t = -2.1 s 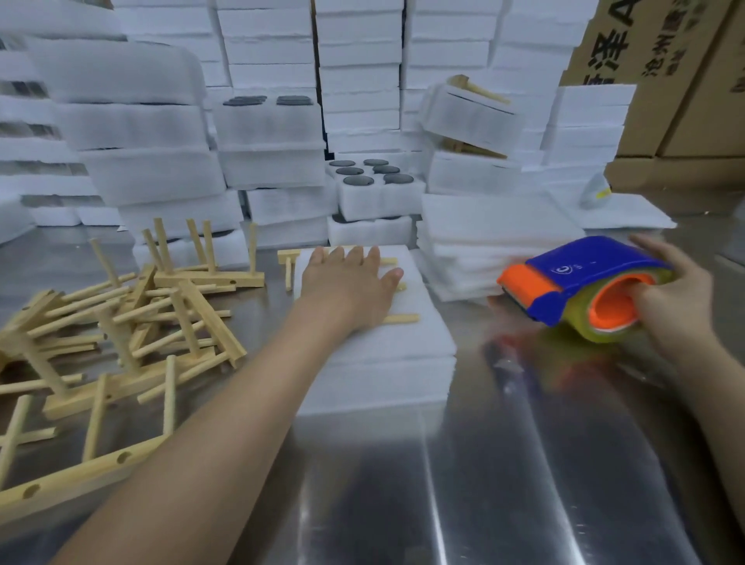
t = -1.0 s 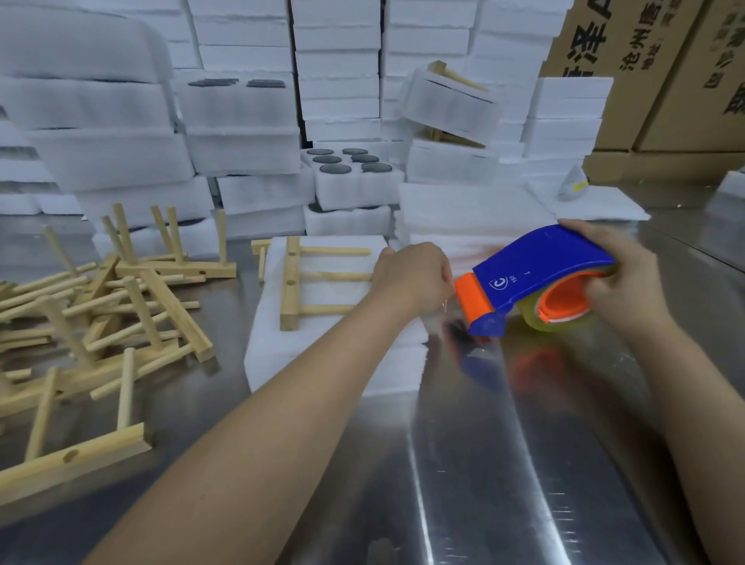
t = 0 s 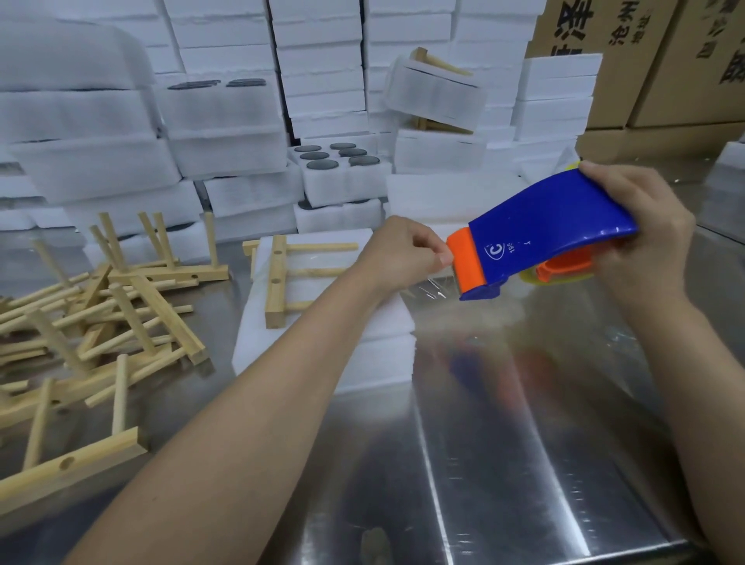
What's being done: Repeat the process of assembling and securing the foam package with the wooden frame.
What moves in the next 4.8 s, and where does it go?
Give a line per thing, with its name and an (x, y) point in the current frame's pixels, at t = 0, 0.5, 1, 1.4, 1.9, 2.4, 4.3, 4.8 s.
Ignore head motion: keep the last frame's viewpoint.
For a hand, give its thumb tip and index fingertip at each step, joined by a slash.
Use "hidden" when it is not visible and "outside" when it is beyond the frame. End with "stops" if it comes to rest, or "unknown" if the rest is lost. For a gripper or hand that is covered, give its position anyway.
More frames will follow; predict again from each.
blue and orange tape dispenser: (541, 233) (551, 223) (607, 294) (585, 298) stops
foam package with wooden frame on top: (320, 309) (320, 309) (320, 309) (320, 309) (320, 309) (320, 309) (315, 246) (329, 271)
left hand: (441, 259)/(449, 261) (450, 240)/(453, 246) (435, 226)/(443, 226) (443, 223)/(448, 231) (438, 179)/(451, 230) (436, 206)/(407, 208) (239, 223)/(291, 220) (238, 236)/(288, 255)
right hand: (575, 220)/(586, 164) (591, 204)/(612, 155) (654, 279)/(649, 281) (627, 225)/(620, 209) (460, 233)/(489, 198) (456, 271)/(449, 251) (406, 238)/(370, 244) unknown

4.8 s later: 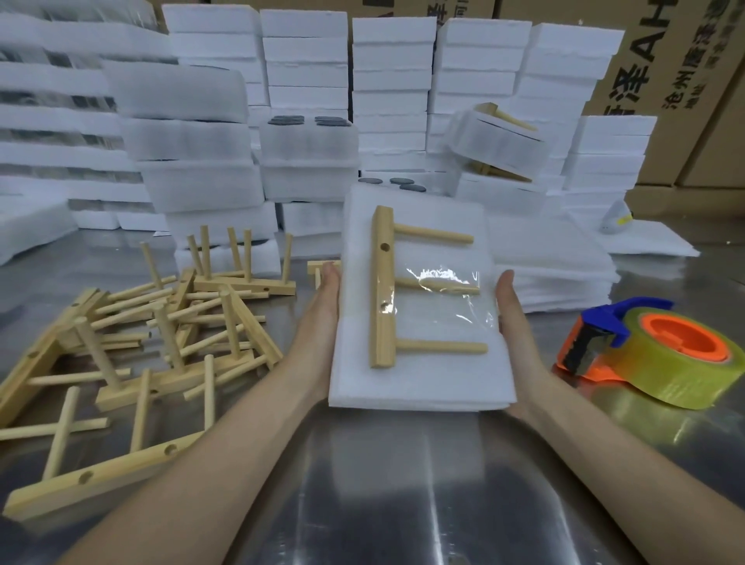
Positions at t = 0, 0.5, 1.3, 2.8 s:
foam package with wooden frame on top: (419, 301) (417, 296) (381, 261) (435, 98)
left hand: (333, 260)/(377, 281) (336, 277)/(377, 274) (321, 258)/(373, 250) (416, 310)/(429, 328)

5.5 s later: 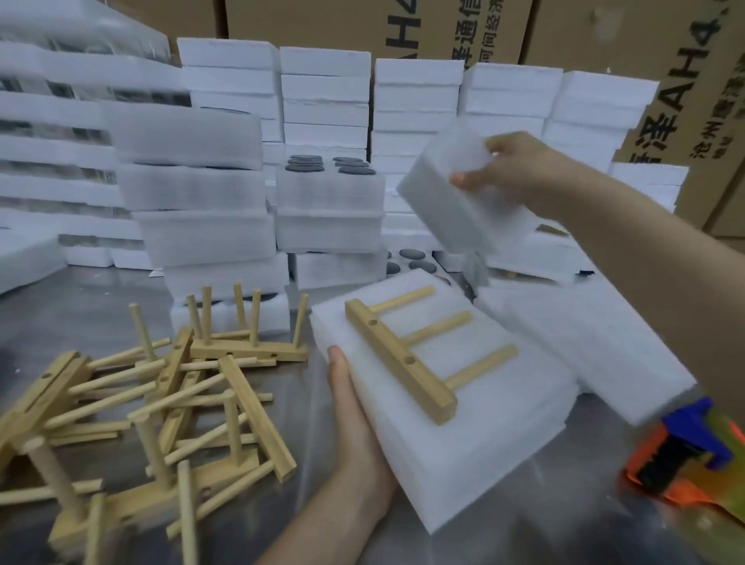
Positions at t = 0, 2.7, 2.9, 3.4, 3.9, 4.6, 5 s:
foam package with wooden frame on top: (442, 390) (305, 274) (355, 314) (397, 339) (453, 275) (430, 284) (413, 284)
foam tray of six glass cups: (466, 192) (338, 150) stops
foam tray of six glass cups: (417, 264) (410, 473) (433, 494) stops
left hand: (345, 344)/(416, 338) (172, 283)/(276, 252) (232, 287)/(313, 278) (300, 309)/(365, 307) (315, 313)/(341, 305) (332, 326)/(383, 341) (327, 326)/(378, 341)
right hand: (443, 174)/(458, 163) outside/(420, 537) (510, 508)/(494, 462) (453, 445)/(417, 307) (475, 324)/(462, 237) (462, 315)/(446, 262) (446, 301)/(417, 254)

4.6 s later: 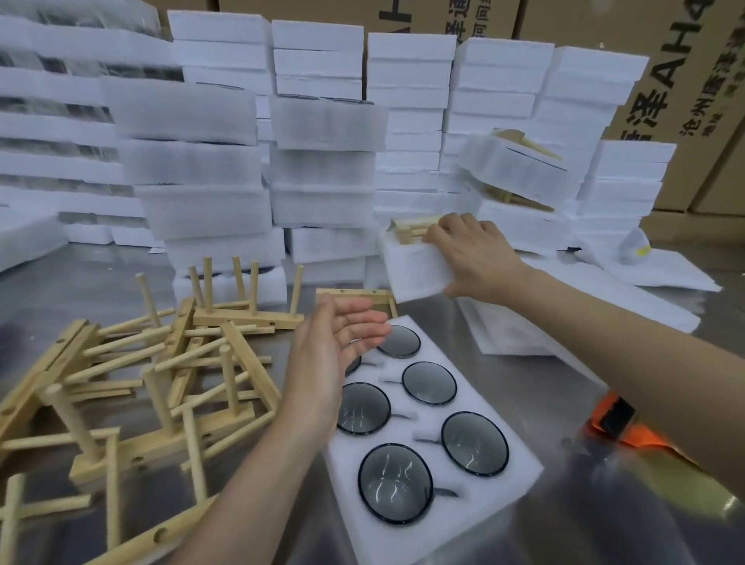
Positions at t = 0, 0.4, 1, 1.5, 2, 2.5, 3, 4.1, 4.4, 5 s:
foam package with wooden frame on top: (419, 256) (404, 257) (403, 251) (414, 256) stops
foam tray of six glass cups: (419, 437) (419, 437) (419, 437) (419, 437) (420, 436) (438, 467) stops
thin white foam sheet: (623, 297) (623, 297) (623, 297) (623, 297) (532, 287) (430, 322) (442, 303) (432, 389) stops
left hand: (325, 291)/(372, 304) (320, 291)/(368, 304) (320, 295)/(368, 309) (325, 297)/(369, 313) (342, 345)/(339, 297) (322, 313)/(347, 293) (346, 285)/(342, 266) (365, 347)/(374, 329) (375, 345)/(379, 328) (325, 328)/(345, 338)
right hand: (448, 285)/(434, 235) (435, 273)/(408, 229) (426, 274)/(417, 243) (417, 243)/(420, 245) (515, 325)/(498, 298) (495, 345)/(484, 331) (536, 291)/(492, 307) (472, 346)/(488, 365) (460, 359)/(463, 334) (470, 365)/(443, 337)

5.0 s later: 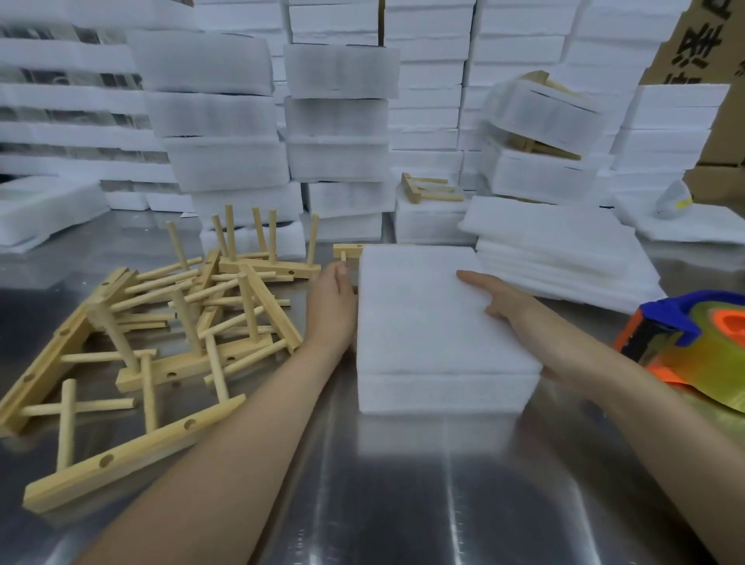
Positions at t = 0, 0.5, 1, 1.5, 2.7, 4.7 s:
wooden frame with three pegs: (347, 253) (356, 245) (424, 146) (466, 277) (414, 290) (430, 287)
left hand: (339, 270)/(358, 281) (337, 263)/(340, 266) (374, 147)/(384, 126) (406, 284)/(404, 241) (372, 265)/(381, 279) unknown
right hand: (480, 303)/(452, 275) (485, 307)/(455, 276) (488, 305)/(456, 278) (483, 267)/(463, 286) (437, 324)/(428, 319) unknown

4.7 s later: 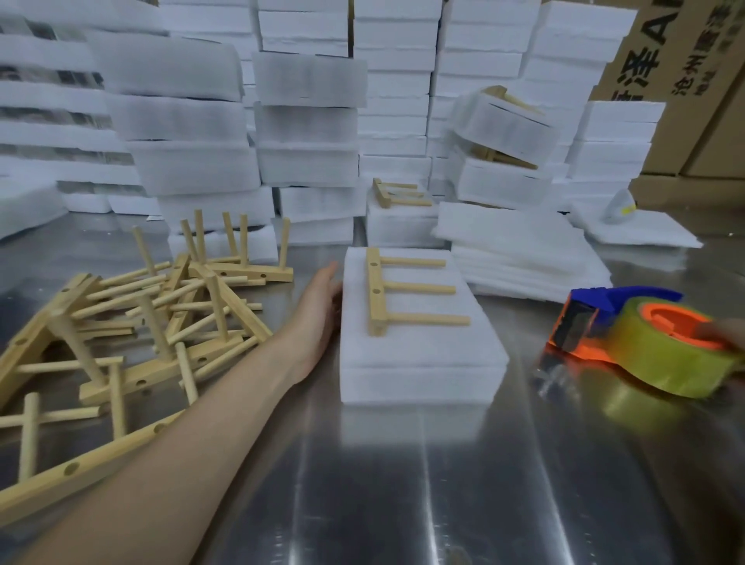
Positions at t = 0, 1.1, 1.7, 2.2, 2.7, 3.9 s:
blue and orange tape dispenser: hidden (466, 235) (490, 215) (564, 235) (564, 248) (550, 261)

